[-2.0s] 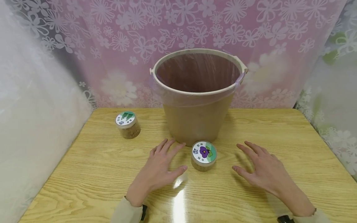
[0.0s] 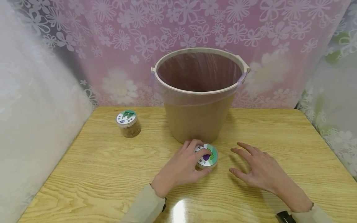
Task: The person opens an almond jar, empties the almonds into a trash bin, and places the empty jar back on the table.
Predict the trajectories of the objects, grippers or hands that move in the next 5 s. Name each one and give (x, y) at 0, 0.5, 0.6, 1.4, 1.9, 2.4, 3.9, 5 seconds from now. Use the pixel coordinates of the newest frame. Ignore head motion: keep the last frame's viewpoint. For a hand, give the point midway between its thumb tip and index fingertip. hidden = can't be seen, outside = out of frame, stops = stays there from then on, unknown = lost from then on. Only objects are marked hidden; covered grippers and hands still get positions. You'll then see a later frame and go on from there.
left hand: (214, 161) (216, 159) (216, 159) (217, 157) (208, 155) (205, 153) (205, 155) (204, 152)
right hand: (234, 159) (233, 160) (233, 161) (230, 161) (226, 159) (220, 159) (212, 160) (212, 158)

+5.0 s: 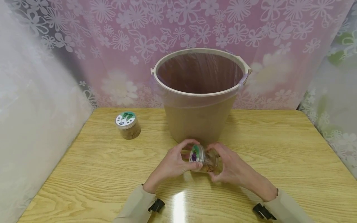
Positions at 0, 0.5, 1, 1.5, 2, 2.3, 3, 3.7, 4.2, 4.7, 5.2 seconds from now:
left hand: (205, 154) (206, 158) (206, 155) (206, 154) (203, 150) (204, 152) (200, 159) (200, 159) (201, 157) (201, 156) (200, 160)

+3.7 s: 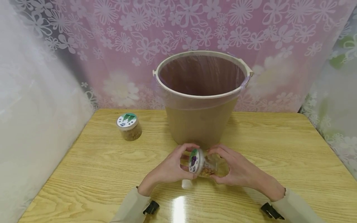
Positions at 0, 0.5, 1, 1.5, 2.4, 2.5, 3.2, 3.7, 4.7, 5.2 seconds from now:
left hand: (201, 161) (202, 159) (202, 158) (201, 162) (202, 161) (202, 160) (201, 155) (201, 154) (202, 162) (202, 159)

